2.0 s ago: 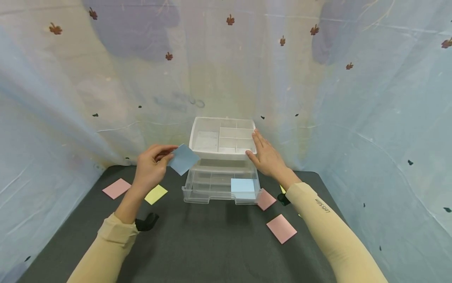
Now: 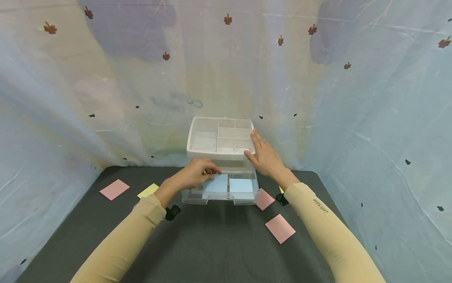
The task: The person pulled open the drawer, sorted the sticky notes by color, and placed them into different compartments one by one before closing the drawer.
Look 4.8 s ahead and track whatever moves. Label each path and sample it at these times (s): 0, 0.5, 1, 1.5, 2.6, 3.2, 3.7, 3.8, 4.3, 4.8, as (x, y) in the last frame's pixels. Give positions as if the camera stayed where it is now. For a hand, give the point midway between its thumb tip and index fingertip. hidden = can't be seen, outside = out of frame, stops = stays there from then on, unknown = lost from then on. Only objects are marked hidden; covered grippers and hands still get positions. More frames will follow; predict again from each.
left hand: (215, 178) (214, 180) (214, 183) (215, 176) (204, 176) (217, 204) (224, 213) (224, 212) (222, 204) (220, 199)

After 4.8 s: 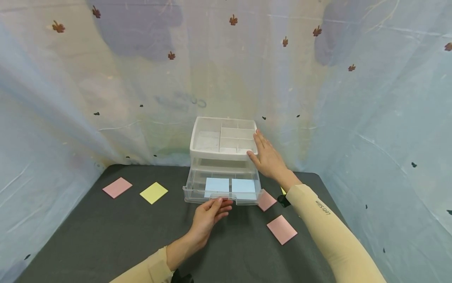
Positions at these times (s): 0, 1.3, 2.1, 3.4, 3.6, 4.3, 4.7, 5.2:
clear plastic drawer: (222, 188) (224, 182) (224, 176) (223, 169) (223, 168) (223, 165) stops
left hand: (223, 199) (223, 191) (224, 182) (224, 172) (223, 171) (223, 167) stops

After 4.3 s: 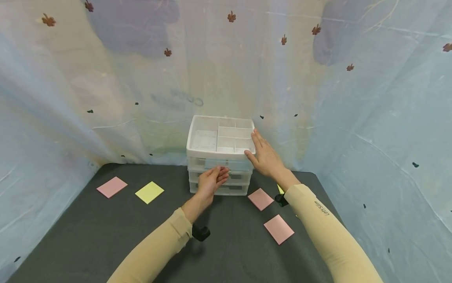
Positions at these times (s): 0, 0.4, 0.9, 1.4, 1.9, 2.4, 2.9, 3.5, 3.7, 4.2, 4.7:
clear plastic drawer: (228, 177) (228, 177) (228, 177) (228, 177) (228, 177) (220, 177) (220, 177) (219, 179) (220, 180) (219, 184) (220, 188)
left hand: (220, 167) (219, 165) (220, 165) (221, 176) (221, 180) (220, 180) (218, 178) (218, 180) (218, 181) (218, 186) (217, 194)

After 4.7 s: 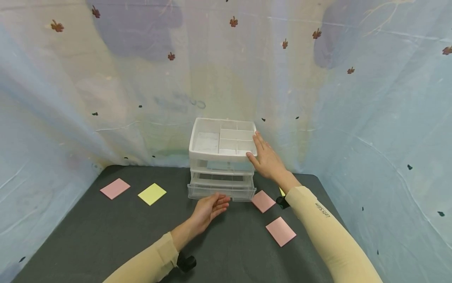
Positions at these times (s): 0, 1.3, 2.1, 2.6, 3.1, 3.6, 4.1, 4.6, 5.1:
clear plastic drawer: (222, 189) (220, 197) stops
left hand: (219, 195) (219, 209) (216, 211) (216, 210) (205, 193) (187, 176) (174, 171) (162, 176) (153, 186)

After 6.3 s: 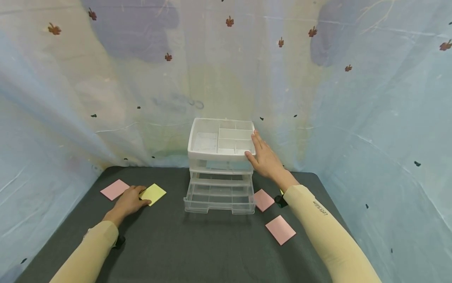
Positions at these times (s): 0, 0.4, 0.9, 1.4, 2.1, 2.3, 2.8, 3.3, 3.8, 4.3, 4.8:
yellow sticky note pad: (153, 194) (152, 193) (152, 192) (154, 192) (156, 189) (157, 186) (166, 178) (178, 173) (198, 175) (215, 181) (227, 188)
left hand: (143, 196) (143, 195) (141, 191) (143, 187) (144, 184) (145, 182) (151, 173) (164, 167) (185, 169) (204, 174) (220, 179)

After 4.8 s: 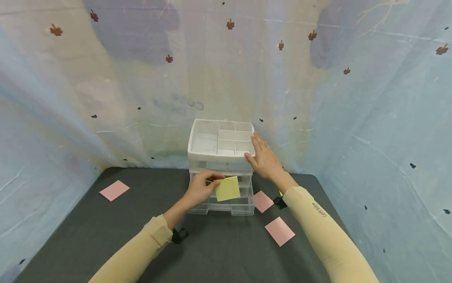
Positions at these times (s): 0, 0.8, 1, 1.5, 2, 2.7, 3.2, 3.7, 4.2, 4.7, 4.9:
yellow sticky note pad: (227, 189) (239, 198) stops
left hand: (220, 181) (234, 189) (235, 191) (235, 190) (234, 191) (233, 194) (233, 193) (234, 188) (228, 179) (204, 159) (194, 148)

